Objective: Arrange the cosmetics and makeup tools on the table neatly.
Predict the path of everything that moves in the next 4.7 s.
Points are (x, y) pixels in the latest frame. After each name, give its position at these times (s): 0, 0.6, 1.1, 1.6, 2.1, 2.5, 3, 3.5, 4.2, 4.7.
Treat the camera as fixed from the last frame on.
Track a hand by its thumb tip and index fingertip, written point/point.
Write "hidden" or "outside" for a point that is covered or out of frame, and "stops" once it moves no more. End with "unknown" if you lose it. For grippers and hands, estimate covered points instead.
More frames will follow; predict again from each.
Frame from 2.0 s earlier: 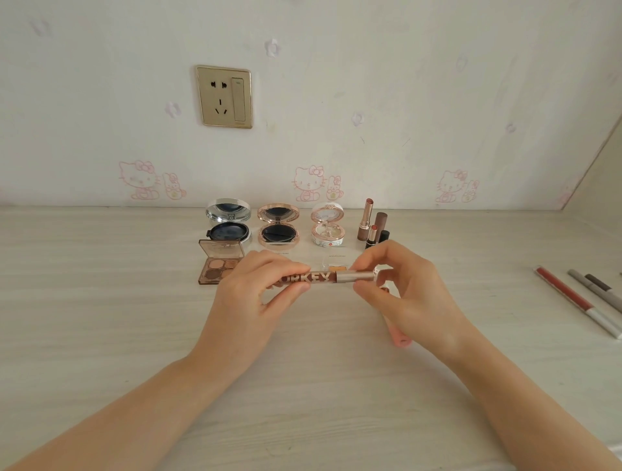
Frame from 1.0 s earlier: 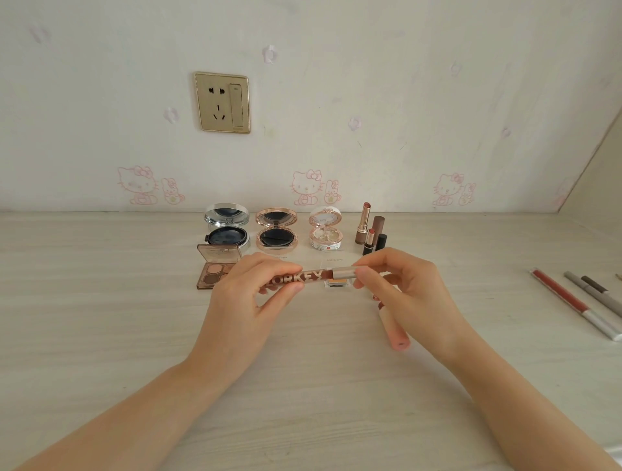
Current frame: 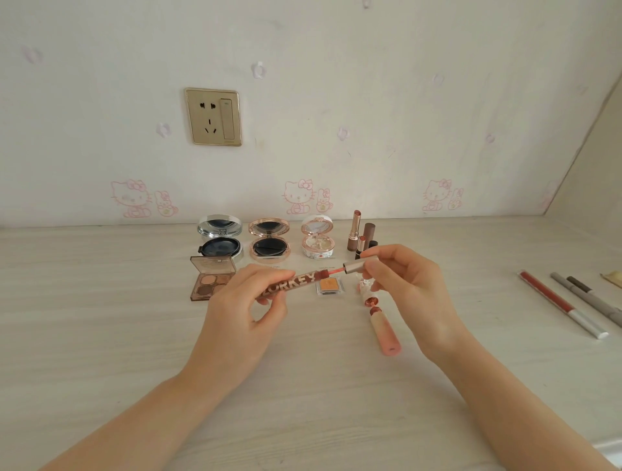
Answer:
brown lettered lip gloss tube with rose-gold cap: (309, 279) (374, 305) (429, 314) (403, 323) (403, 321) (417, 327) (424, 317) stops
red lip gloss tube with silver cap: (562, 303) (562, 303) (562, 303) (562, 303) (562, 303) (562, 303) (562, 303) (565, 306) (541, 282) (451, 273)
left hand: (278, 294)/(292, 274) (364, 341)/(383, 318) (457, 364)/(440, 326) (435, 361)/(418, 330) (437, 361)/(423, 326) (444, 350)/(433, 326) (532, 304)/(530, 284) (533, 278)/(523, 258) (498, 268)/(506, 259) (420, 270)/(427, 258)
right hand: (370, 261)/(361, 256) (402, 247)/(391, 240) (421, 254)/(408, 250) (376, 264)/(369, 264) (378, 259)/(370, 264) (441, 274)/(428, 271) (579, 321)/(564, 309) (599, 318)/(590, 308) (597, 301)/(583, 289) (502, 287)/(485, 280)

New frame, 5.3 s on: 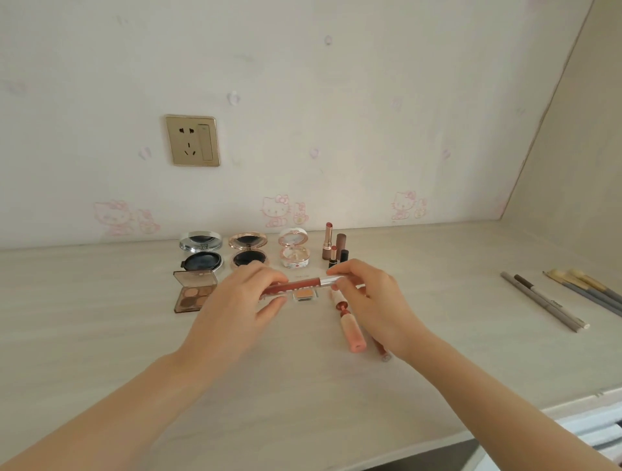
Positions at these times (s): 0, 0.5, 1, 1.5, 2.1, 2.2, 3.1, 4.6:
red lip gloss tube with silver cap: (305, 285) (273, 287) (279, 288) (274, 291) (274, 290) (274, 290) (276, 291) (300, 292)
left hand: (284, 298)/(288, 285) (258, 296)/(259, 285) (258, 295)/(264, 289) (264, 301)/(259, 298) (261, 297)/(261, 294) (260, 297)/(260, 293) (260, 297)/(262, 289) (283, 318)/(286, 300)
right hand: (342, 277)/(327, 272) (307, 267)/(304, 275) (307, 278)/(304, 264) (311, 282)/(302, 276) (310, 272)/(301, 275) (312, 272)/(306, 294) (312, 274)/(305, 288) (337, 259)/(332, 246)

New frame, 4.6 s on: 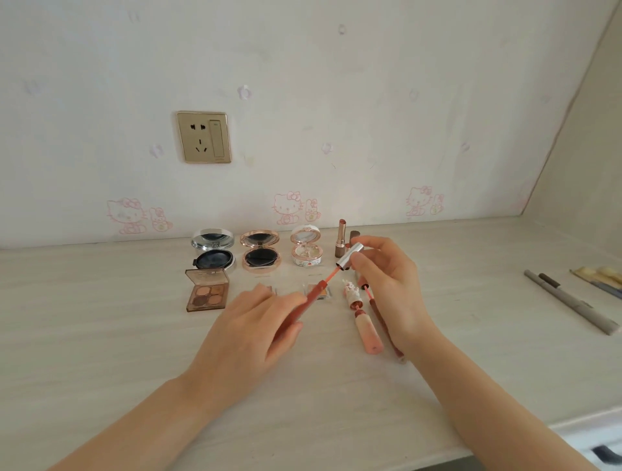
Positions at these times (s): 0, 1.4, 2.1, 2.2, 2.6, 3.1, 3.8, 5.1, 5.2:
red lip gloss tube with silver cap: (317, 290) (408, 322) (402, 320) (403, 319) (406, 314) stops
gray eyebrow pencil: (570, 301) (570, 301) (570, 301) (570, 301) (570, 301) (570, 301) (565, 299) (510, 281) (490, 281)
left hand: (299, 318)/(302, 299) (443, 366)/(429, 336) (440, 359)/(426, 331) (440, 359)/(426, 328) (449, 324)/(442, 310) (523, 295)/(525, 289) (540, 284)/(528, 267) (478, 270)/(482, 268) (457, 271)/(462, 268)
right hand: (355, 257)/(350, 243) (382, 268)/(377, 271) (368, 269)/(369, 265) (371, 267)/(372, 263) (460, 277)/(449, 273) (585, 303)/(572, 288) (591, 315)/(584, 306) (558, 298)/(553, 293) (537, 300)/(525, 292)

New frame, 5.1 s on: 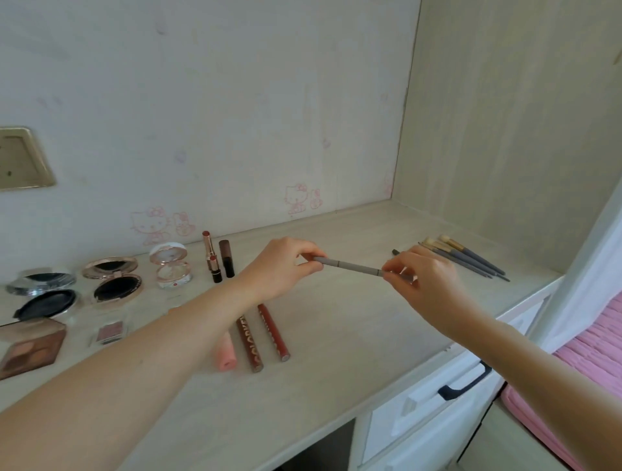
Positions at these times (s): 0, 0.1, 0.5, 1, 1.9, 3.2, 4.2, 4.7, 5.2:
gray eyebrow pencil: (352, 267) (332, 271) (207, 291) (56, 293) (42, 336) (37, 326) (262, 296) (291, 317) (269, 317)
gray eyebrow pencil cap: hidden hidden hidden hidden (124, 318) (160, 289) (298, 273) (318, 292) (304, 303)
left hand: (323, 263)/(329, 260) (302, 268)/(307, 264) (170, 280)/(181, 273) (62, 289)/(74, 275) (69, 326)/(76, 324) (48, 333)/(68, 301) (280, 276)/(281, 269) (303, 290)/(293, 294) (291, 330)/(289, 323)
right hand: (386, 275)/(383, 271) (369, 280)/(360, 276) (259, 303)/(242, 300) (108, 334)/(110, 326) (117, 320)/(100, 318) (151, 295)/(138, 286) (295, 273)/(289, 262) (313, 290)/(308, 277) (311, 302)/(298, 293)

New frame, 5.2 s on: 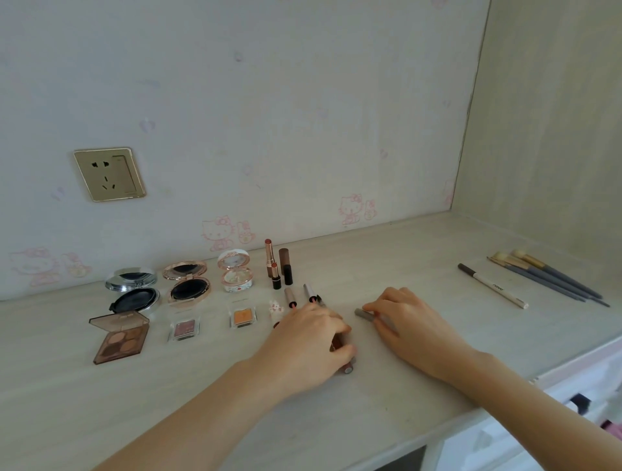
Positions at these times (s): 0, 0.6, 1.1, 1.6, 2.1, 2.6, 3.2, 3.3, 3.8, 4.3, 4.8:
gray eyebrow pencil cap: (364, 315) (348, 311) (351, 309) (355, 308) stops
white eyeliner pen: (493, 286) (493, 286) (493, 286) (482, 285) (483, 293) (453, 302) (381, 275) (361, 272) (273, 279) (230, 290) (233, 312)
dark eyeliner cap: hidden hidden hidden hidden hidden hidden hidden hidden hidden (196, 255) (230, 296)
left hand: (356, 341)/(351, 333) (349, 329)/(343, 333) (376, 288)/(378, 283) (457, 283)/(466, 262) (450, 275)/(468, 268) (413, 286)/(426, 289) (341, 260)/(343, 254) (317, 253)/(320, 247) (238, 268)/(248, 258) (214, 297)/(220, 283) (220, 322)/(223, 312)
right hand: (374, 314)/(360, 303) (350, 307)/(340, 297) (413, 288)/(402, 274) (506, 289)/(509, 274) (512, 291)/(507, 289) (496, 296)/(487, 297) (413, 290)/(404, 287) (391, 292)/(379, 287) (290, 311)/(283, 306) (229, 333)/(223, 337) (228, 278)/(221, 284)

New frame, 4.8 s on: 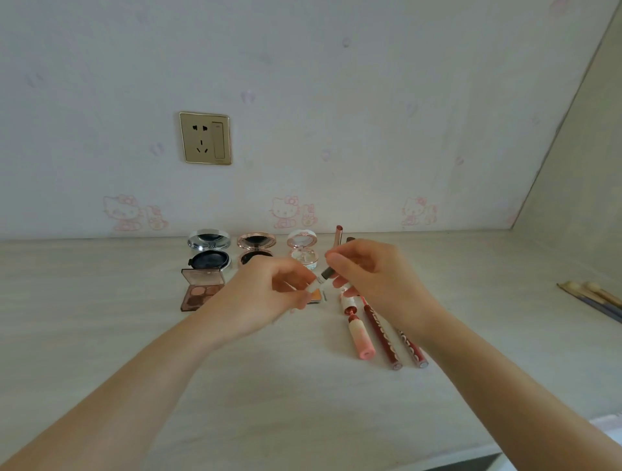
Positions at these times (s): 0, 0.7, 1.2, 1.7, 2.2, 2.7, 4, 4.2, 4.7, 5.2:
white eyeliner pen: (310, 288) (306, 297) (304, 300) (307, 289) (333, 288) (404, 296) (420, 321) (421, 321) (421, 323) (408, 303)
dark eyeliner cap: (328, 273) (328, 296) (322, 299) (349, 288) (396, 283) (442, 288) (436, 303) (433, 302) (426, 302) hidden
left hand: (312, 295)/(318, 286) (333, 298)/(306, 302) (330, 303)/(297, 304) (313, 281)/(302, 292) (335, 290)/(347, 275) (408, 303)/(419, 306) (448, 328)/(432, 304) (445, 329)/(430, 304) (451, 328)/(437, 305) (505, 309)/(501, 303)
right hand: (331, 255)/(323, 259) (332, 293)/(325, 308) (375, 340)/(326, 304) (355, 293)/(346, 286) (399, 291)/(392, 268) (446, 301)/(437, 297) (437, 308)/(423, 287) (438, 306)/(425, 286) (447, 310)/(433, 290) (544, 315)/(528, 299)

